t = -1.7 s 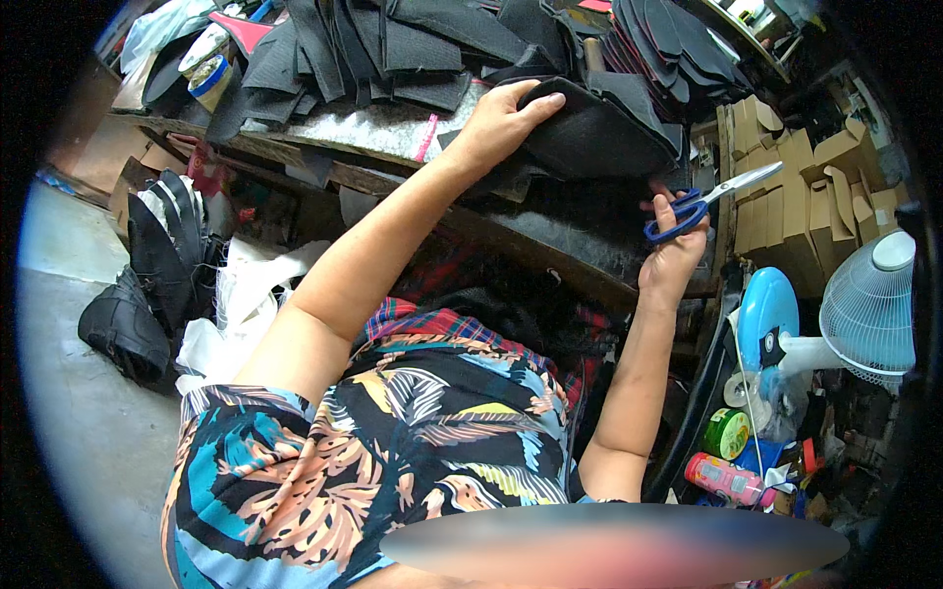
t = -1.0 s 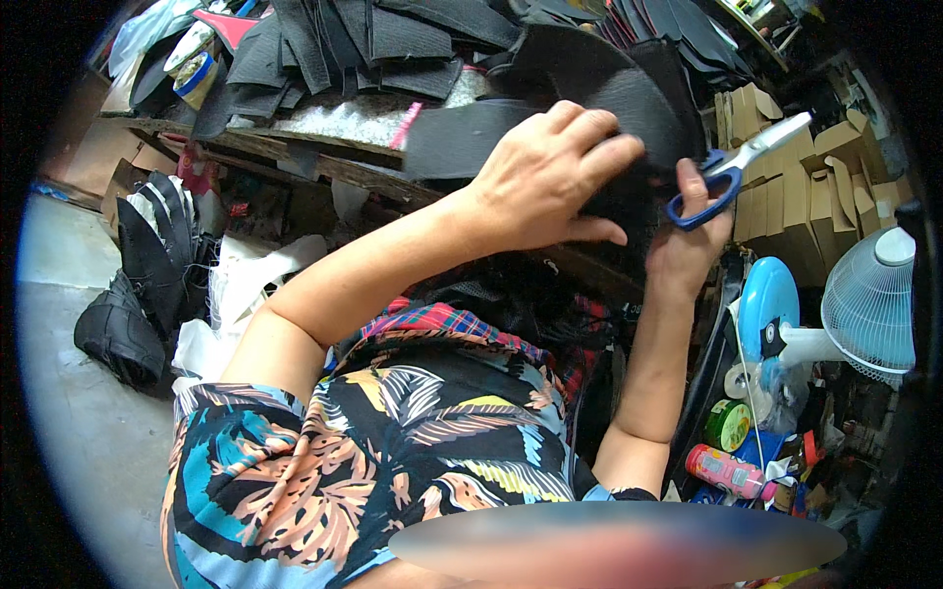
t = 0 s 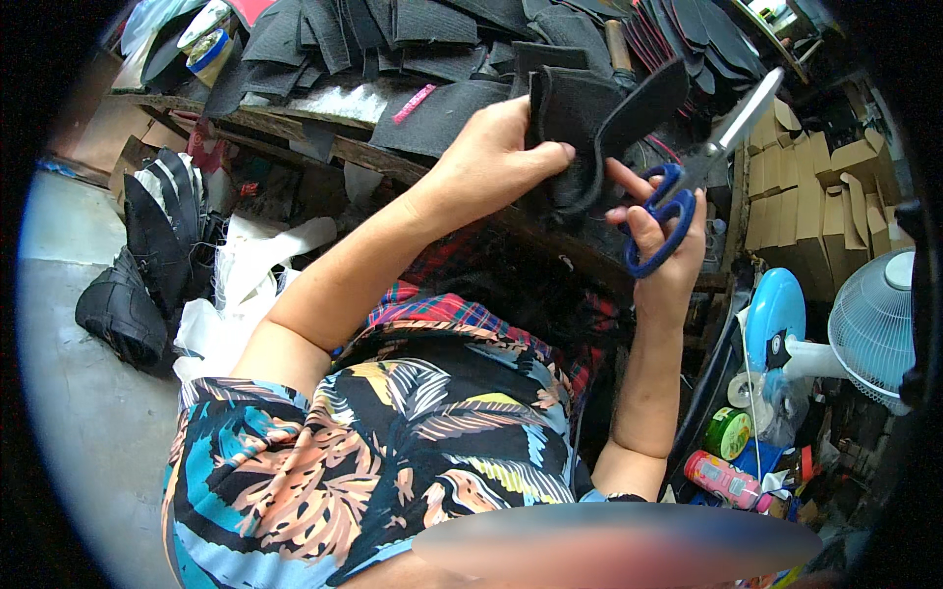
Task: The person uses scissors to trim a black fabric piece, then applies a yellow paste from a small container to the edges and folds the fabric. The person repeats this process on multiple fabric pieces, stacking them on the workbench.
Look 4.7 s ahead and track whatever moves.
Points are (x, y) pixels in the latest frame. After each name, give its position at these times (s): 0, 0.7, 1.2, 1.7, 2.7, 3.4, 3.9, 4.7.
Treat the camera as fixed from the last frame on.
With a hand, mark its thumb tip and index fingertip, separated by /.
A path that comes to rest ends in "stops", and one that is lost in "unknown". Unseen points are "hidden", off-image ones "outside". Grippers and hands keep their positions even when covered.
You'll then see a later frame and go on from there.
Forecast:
blue-handled scissors: (698, 169) (582, 245) (657, 221) (677, 221) (682, 182) (684, 206) (677, 204) (659, 209)
black stitched fabric piece: (582, 125) (536, 40) (574, 78) (560, 95) (435, 19) outside stops
black stitched fabric piece: (427, 118) (427, 118) (427, 118) (427, 118) (427, 118) (587, 161) (621, 145) (585, 175)
left hand: (588, 140)/(579, 125) (519, 52)/(509, 40) (561, 135)/(557, 151) (566, 165)/(532, 159) (459, 6)/outside (604, 54)/(598, 67) (610, 137)/(575, 119) (613, 82)/(622, 59)
right hand: (628, 205)/(655, 177) (630, 313)/(556, 286) (623, 275)/(646, 253) (680, 259)/(654, 255) (668, 215)/(658, 210) (682, 273)/(642, 229) (700, 268)/(626, 220) (698, 289)/(622, 230)

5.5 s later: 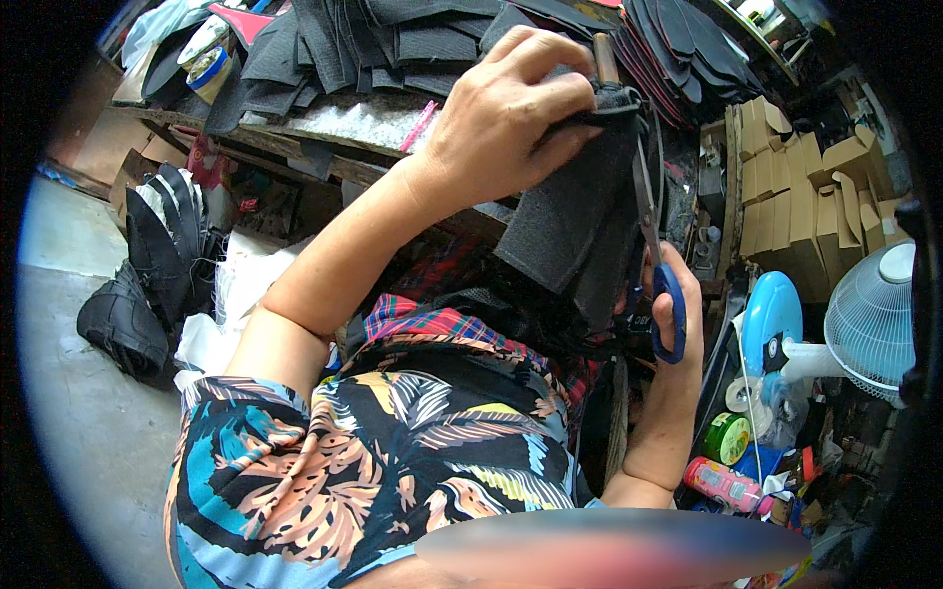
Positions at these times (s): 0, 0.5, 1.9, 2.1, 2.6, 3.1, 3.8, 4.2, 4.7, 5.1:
blue-handled scissors: (651, 236) (664, 246) (676, 148) (695, 127) (693, 111) (711, 103) (766, 115) (721, 126) (671, 199) (641, 197)
black stitched fabric piece: (575, 199) (574, 203) (567, 203) (558, 194) (577, 165) (610, 156) (580, 177) (518, 192) (531, 162) (552, 172)
left hand: (580, 126)/(576, 98) (598, 113)/(603, 80) (547, 183)/(567, 103) (542, 158)/(587, 90) (550, 123)/(595, 88) (572, 119)/(610, 80) (592, 137)/(604, 90) (524, 55)/(567, 83) (543, 80)/(549, 95) (541, 79)/(549, 95)
right hand: (664, 306)/(627, 255) (652, 314)/(651, 257) (609, 205)/(634, 172) (631, 165)/(663, 145) (639, 153)/(662, 135) (661, 140)/(680, 121) (726, 168)/(707, 128) (682, 177)/(687, 149) (688, 259)/(644, 233) (687, 248)/(621, 231)

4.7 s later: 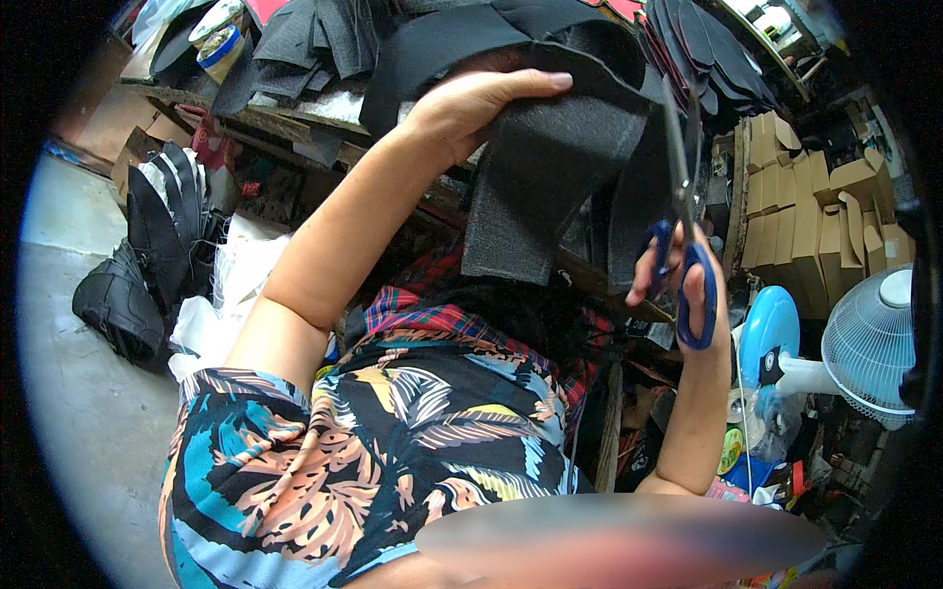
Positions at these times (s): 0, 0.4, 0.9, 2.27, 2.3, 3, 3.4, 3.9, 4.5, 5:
blue-handled scissors: (685, 209) (654, 205) (677, 180) (632, 246) (629, 251) (637, 262) (668, 256) (708, 249) (755, 240) (753, 285)
black stitched fabric piece: (548, 162) (568, 173) (569, 159) (510, 93) (519, 101) (600, 180) (602, 183) (602, 170) (563, 163) (618, 186)
left hand: (565, 80)/(569, 96) (563, 79)/(569, 96) (558, 83)/(565, 74) (559, 155)/(596, 80) (571, 154)/(613, 73) (594, 150)/(613, 106) (595, 127)/(606, 65) (600, 103)/(599, 84) (632, 100)/(642, 36) (642, 129)/(676, 11)
right hand: (699, 271)/(655, 241) (697, 259)/(632, 237) (707, 227)/(641, 216) (615, 280)/(652, 243) (614, 277)/(653, 242) (624, 278)/(646, 244) (635, 279)/(649, 246) (669, 297)/(667, 265) (795, 322)/(704, 259) (661, 318)/(684, 263)

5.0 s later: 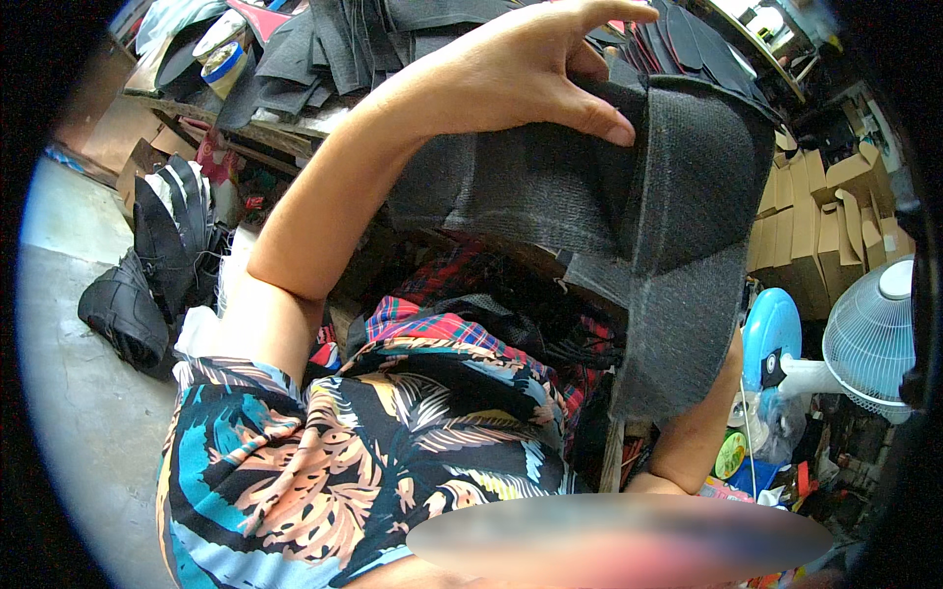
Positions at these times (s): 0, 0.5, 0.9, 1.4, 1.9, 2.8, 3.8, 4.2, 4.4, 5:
blue-handled scissors: (746, 284) (742, 331) (735, 369) (682, 272) (660, 274) (661, 262) (661, 248) (648, 232) (646, 228) (726, 203)
black stitched fabric piece: (604, 191) (558, 160) (608, 122) (599, 240) (549, 209) (532, 223) (513, 213) (498, 203) (494, 203) (438, 71)
left hand: (625, 135)/(655, 17) (631, 95)/(634, 46) outside (629, 145)/(664, 116) (600, 132)/(625, 109) (595, 185)/(621, 128) (593, 170)/(592, 149) (584, 157)/(594, 145) (576, 152)/(594, 142) (502, 7)/outside
right hand: (655, 321)/(678, 267) (687, 350)/(680, 278) (739, 376)/(697, 295) (704, 351)/(652, 294) (673, 334)/(639, 301) (701, 334)/(642, 295) (645, 300)/(665, 287) (658, 293)/(641, 275) (658, 284)/(639, 266) (718, 223)/(698, 222)

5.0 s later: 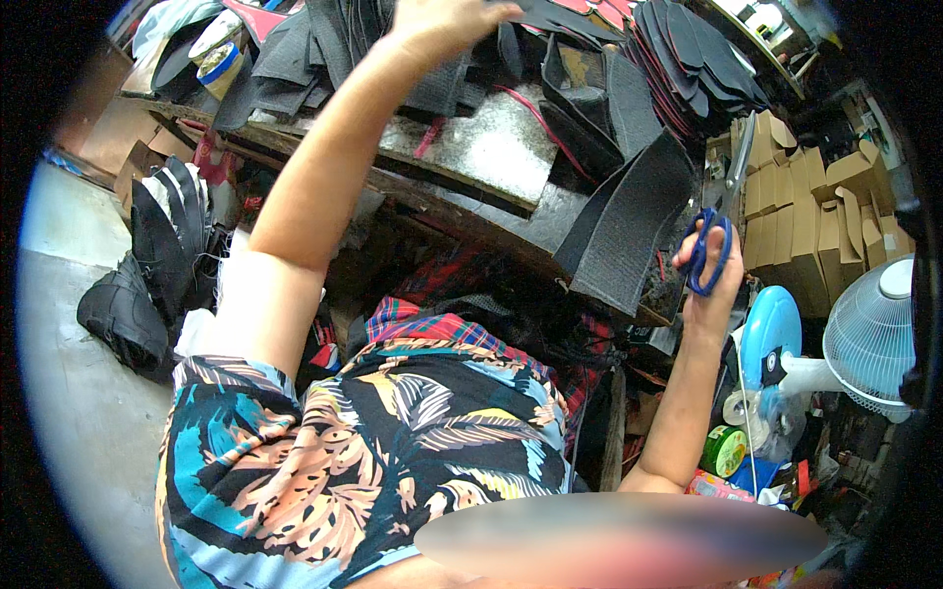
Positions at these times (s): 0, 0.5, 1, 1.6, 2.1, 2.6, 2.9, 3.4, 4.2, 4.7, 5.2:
blue-handled scissors: (728, 203) (721, 199) (724, 201) (678, 202) (674, 200) (690, 200) (665, 205) (667, 192) (680, 183) (679, 194) (684, 173)
black stitched fabric piece: (439, 71) (442, 48) stops
black stitched fabric piece: (631, 221) (631, 221) (619, 202) (626, 175) (627, 186) (592, 140) (572, 134) (573, 131) (586, 141) (589, 152) (598, 163)
left hand: (502, 5)/outside (576, 98)/(594, 60) (574, 78)/(565, 56) (583, 90)/(578, 63) (617, 145)/(616, 113) (570, 91)/(593, 85) (557, 74)/(585, 70) (549, 71)/(579, 67) (566, 87)/(582, 80) (611, 92)/(593, 31) (601, 91)/(595, 61)
right hand: (720, 223)/(699, 222) (684, 207)/(695, 210) (684, 208)/(695, 208) (646, 229)/(669, 213) (643, 229)/(664, 207) (694, 238)/(659, 222) (693, 253)/(637, 229) (703, 235)/(638, 221) (711, 228)/(654, 212) (693, 244)/(663, 220) (742, 239)/(659, 208)

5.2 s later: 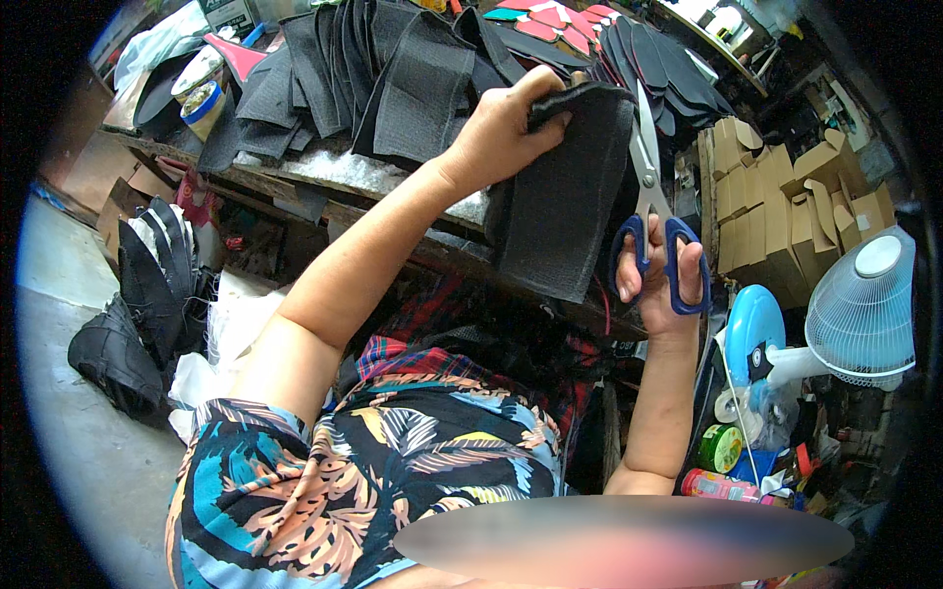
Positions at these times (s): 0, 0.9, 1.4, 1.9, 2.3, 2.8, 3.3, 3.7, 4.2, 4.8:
blue-handled scissors: (650, 191) (642, 178) (647, 181) (653, 267) (635, 291) (646, 289) (651, 279) (635, 290) (627, 272) (631, 244)
black stitched fabric piece: (567, 191) (528, 116) (483, 106) (434, 98) stops
black stitched fabric piece: hidden (564, 250) (564, 250) (553, 214) (584, 223) (572, 230) (556, 217) (556, 225) (635, 175) (529, 207)
left hand: (566, 121)/(559, 92) (507, 51)/(489, 25) (495, 57)/(484, 29) (573, 173)/(568, 132) (617, 195)/(618, 152) (601, 203)/(605, 166) (585, 172)/(575, 149) (578, 163)/(565, 141) (548, 185)/(575, 175) (512, 116)/(540, 87)
right hand: (709, 247)/(629, 227) (657, 195)/(624, 208) (655, 206)/(623, 211) (685, 312)/(622, 298) (664, 342)/(606, 321) (677, 335)/(618, 319) (677, 320)/(629, 324) (673, 352)/(613, 330) (644, 323)/(614, 301) (624, 289)/(619, 267)

